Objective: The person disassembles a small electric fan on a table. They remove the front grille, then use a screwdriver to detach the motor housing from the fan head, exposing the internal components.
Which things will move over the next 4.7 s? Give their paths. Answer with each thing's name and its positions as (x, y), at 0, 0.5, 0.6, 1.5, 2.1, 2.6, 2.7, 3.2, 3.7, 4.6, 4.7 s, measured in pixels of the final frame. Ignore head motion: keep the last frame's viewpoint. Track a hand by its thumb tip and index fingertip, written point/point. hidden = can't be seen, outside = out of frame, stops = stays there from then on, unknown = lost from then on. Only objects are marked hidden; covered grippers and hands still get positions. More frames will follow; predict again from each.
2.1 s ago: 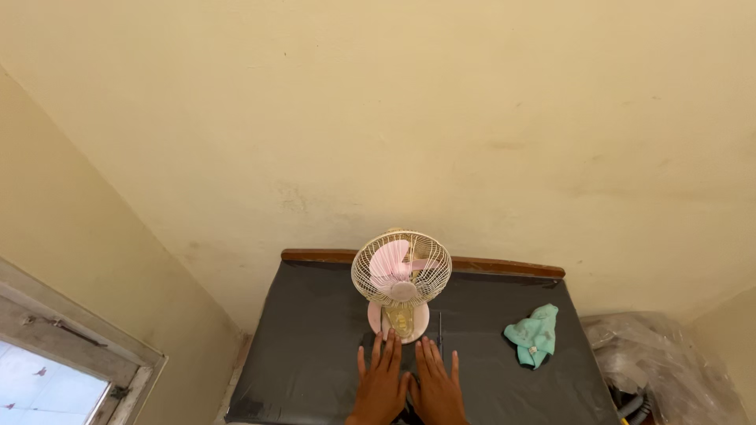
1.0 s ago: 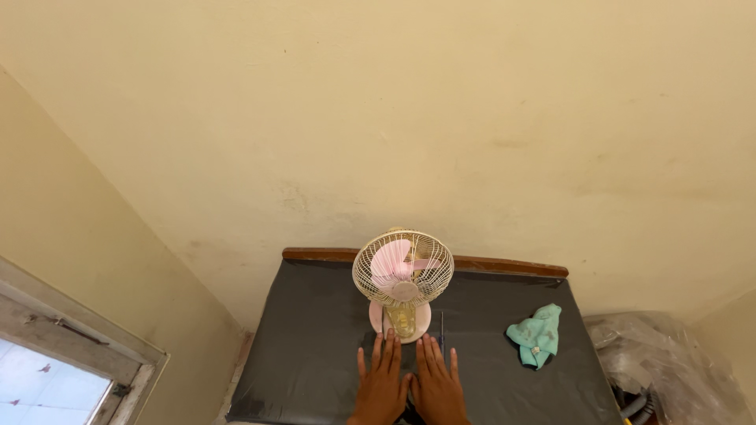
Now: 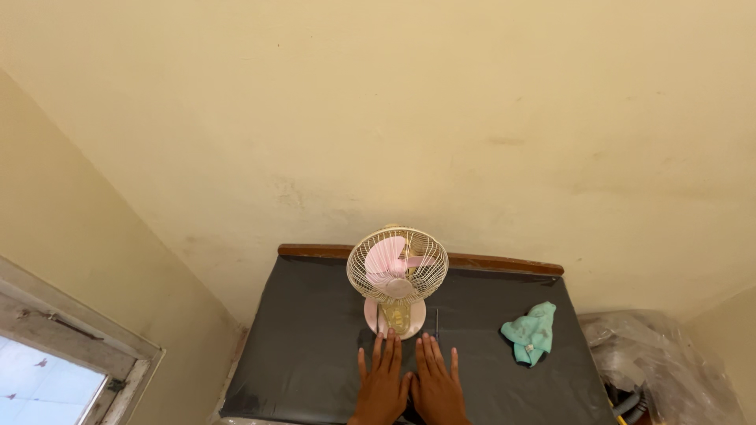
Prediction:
blue-handled screwdriver: (436, 332) (436, 332) (436, 332) (436, 332) (436, 332) (425, 319) (423, 318) (434, 327) (414, 347) (405, 335) (404, 336)
left hand: (408, 375)/(394, 338) (416, 369)/(400, 334) (417, 368)/(400, 333) (398, 349)/(386, 317) (391, 347)/(384, 317) (393, 346)/(388, 317) stops
right hand: (412, 374)/(423, 342) (420, 369)/(428, 336) (422, 367)/(429, 334) (425, 340)/(430, 314) (410, 333)/(416, 308) (416, 330)/(417, 313) (418, 331)/(419, 310) (428, 331)/(434, 315) (406, 324)/(408, 317) (406, 321)/(402, 317) (405, 324)/(400, 318)

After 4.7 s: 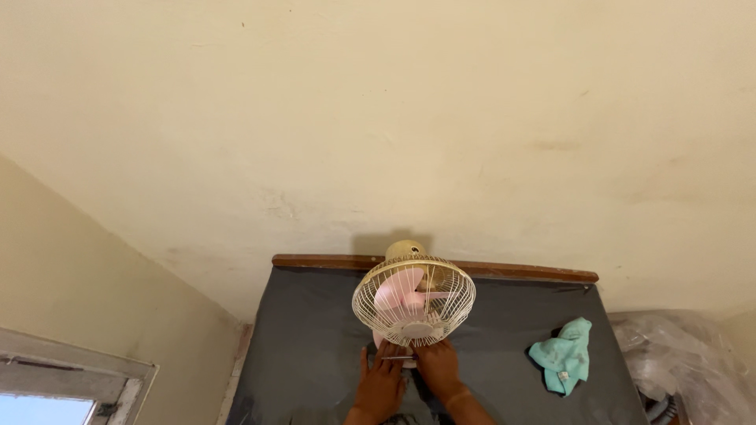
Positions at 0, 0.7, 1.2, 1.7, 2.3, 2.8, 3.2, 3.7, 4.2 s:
small pink and cream table fan: (411, 305) (411, 305) (411, 305) (411, 305) (411, 305) (418, 310) (416, 311) (414, 308) (427, 312)
blue-handled screwdriver: (413, 358) (443, 374) (461, 389) (465, 393) (464, 375) (470, 348) (470, 342) (474, 345) (489, 336)
small cream plastic cover piece: hidden (443, 355) (469, 372) (469, 377) hidden hidden hidden hidden (476, 384)
left hand: (405, 379)/(402, 348) (414, 385)/(410, 349) (438, 392)/(438, 355) (436, 391)/(438, 352) (417, 378)/(428, 355) (421, 353)/(384, 313) (412, 330)/(348, 285) (405, 332)/(353, 287) (402, 332)/(367, 292)
right hand: (418, 355)/(412, 347) (452, 369)/(443, 354) (475, 386)/(467, 369) (469, 381)/(470, 366) (458, 358)/(476, 330) (458, 326)/(478, 294) (458, 322)/(479, 289) (462, 323)/(469, 295) (488, 312)/(490, 289)

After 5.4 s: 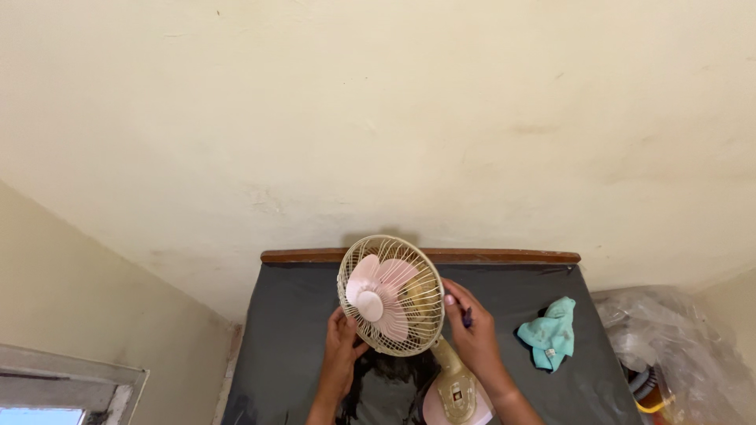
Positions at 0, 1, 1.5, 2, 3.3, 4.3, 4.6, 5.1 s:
small pink and cream table fan: (408, 314) (378, 325) (373, 323) (390, 320) (392, 313) (400, 314) (398, 316) (398, 323)
blue-handled screwdriver: (467, 318) (433, 347) (442, 341) (471, 345) (465, 320) (472, 308) (464, 320) (457, 340)
left hand: (350, 315)/(349, 307) (310, 331)/(325, 315) (329, 334)/(312, 312) (316, 315)/(327, 308) (323, 310)/(327, 300) (374, 322)/(372, 304) (389, 314)/(385, 296) (424, 353)/(408, 291)
right hand: (447, 296)/(441, 279) (408, 329)/(400, 309) (426, 327)/(419, 315) (451, 324)/(448, 316) (451, 302)/(447, 292) (453, 299)/(447, 282) (443, 309)/(435, 297) (440, 331)/(434, 320)

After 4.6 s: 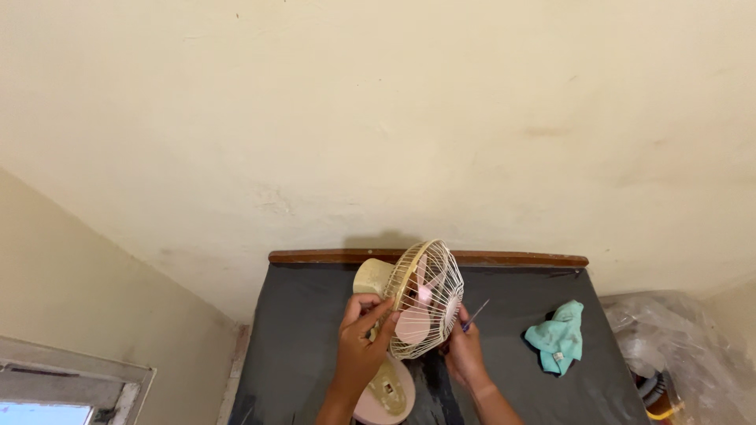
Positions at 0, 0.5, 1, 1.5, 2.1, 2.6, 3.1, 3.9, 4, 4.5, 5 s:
small pink and cream table fan: (404, 316) (405, 324) (406, 327) (407, 330) (400, 328) (402, 331) (407, 333) (404, 326) stops
blue-handled screwdriver: (470, 321) (463, 341) (456, 350) (458, 352) (453, 350) (467, 352) (464, 358) (460, 353) (460, 352) (464, 344) (444, 352)
left hand: (397, 315)/(392, 297) (432, 353)/(415, 291) (431, 333)/(426, 287) (423, 321)/(427, 290) (400, 332)/(408, 284) (405, 346)/(412, 286) (418, 351)/(444, 301) (413, 337)/(437, 298) (414, 340)/(438, 298) (406, 343)/(420, 303) (409, 340)/(421, 299)
right hand: (449, 310)/(441, 298) (446, 332)/(440, 321) (442, 343)/(436, 336) (441, 353)/(433, 345) (439, 349)/(435, 353) (463, 333)/(445, 340) (467, 337)/(443, 348) (458, 333)/(448, 356) (459, 334)/(449, 356) (451, 332)/(459, 333) (431, 353)/(437, 338)

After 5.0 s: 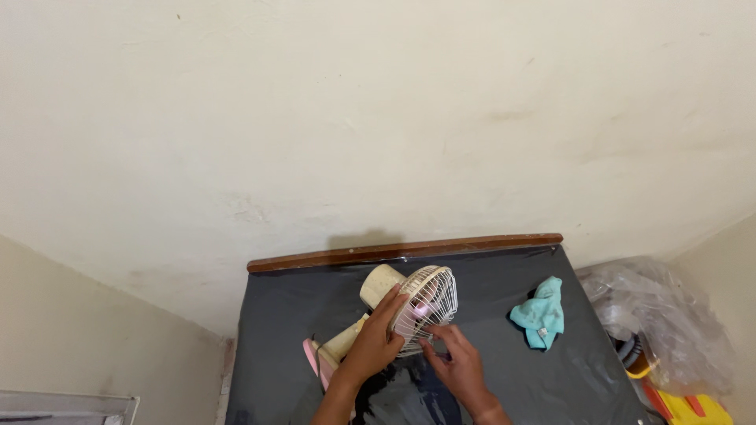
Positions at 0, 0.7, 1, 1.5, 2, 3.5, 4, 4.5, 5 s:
blue-handled screwdriver: (435, 341) (416, 331) (416, 330) (416, 329) (417, 329) (421, 336) (427, 337) (455, 310) (448, 300)
left hand: (399, 334)/(407, 293) (394, 332)/(406, 292) (394, 332)/(409, 292) (394, 338)/(405, 292) (396, 332)/(407, 293) (386, 339)/(399, 288) (386, 341)/(397, 291) (388, 348)/(399, 292) (387, 337)/(395, 290)
right hand: (422, 344)/(426, 329) (411, 338)/(419, 322) (418, 340)/(423, 325) (420, 340)/(422, 325) (423, 341)/(422, 325) (408, 346)/(425, 323) (410, 348)/(422, 319) (436, 302)/(440, 285) (418, 308)/(435, 290)

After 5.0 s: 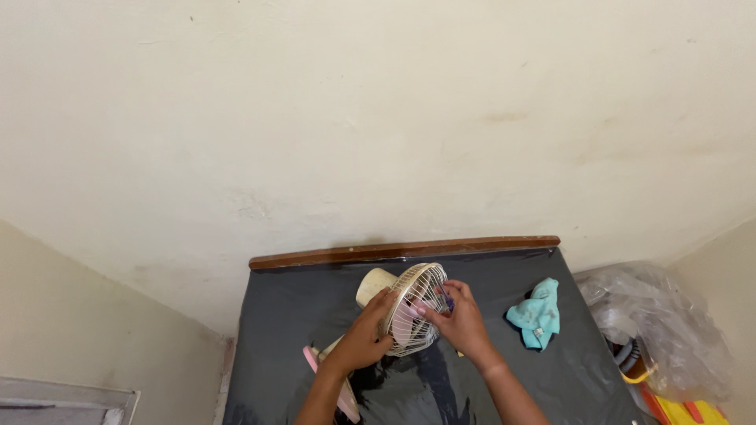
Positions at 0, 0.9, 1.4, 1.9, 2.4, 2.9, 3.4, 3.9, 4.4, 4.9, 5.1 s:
small pink and cream table fan: (387, 322) (390, 326) (389, 325) (392, 328) (391, 330) (391, 329) (394, 333) (394, 338) stops
blue-handled screwdriver: (449, 301) (483, 312) (467, 339) hidden hidden hidden hidden hidden hidden hidden hidden
left hand: (388, 336)/(397, 289) (408, 306)/(402, 294) (407, 307)/(412, 283) (408, 312)/(416, 292) (414, 316)/(420, 297) (422, 317)/(421, 299) (419, 302)/(427, 290) (417, 308)/(426, 296) (420, 322)/(427, 299) (421, 328)/(421, 302) (428, 317)/(422, 300)
right hand: (420, 308)/(437, 291) (476, 308)/(480, 306) (466, 344)/(469, 332) (441, 306)/(443, 291) (432, 305)/(435, 293) (434, 309)/(435, 298) (437, 310)/(441, 302) (437, 319)/(440, 308) stops

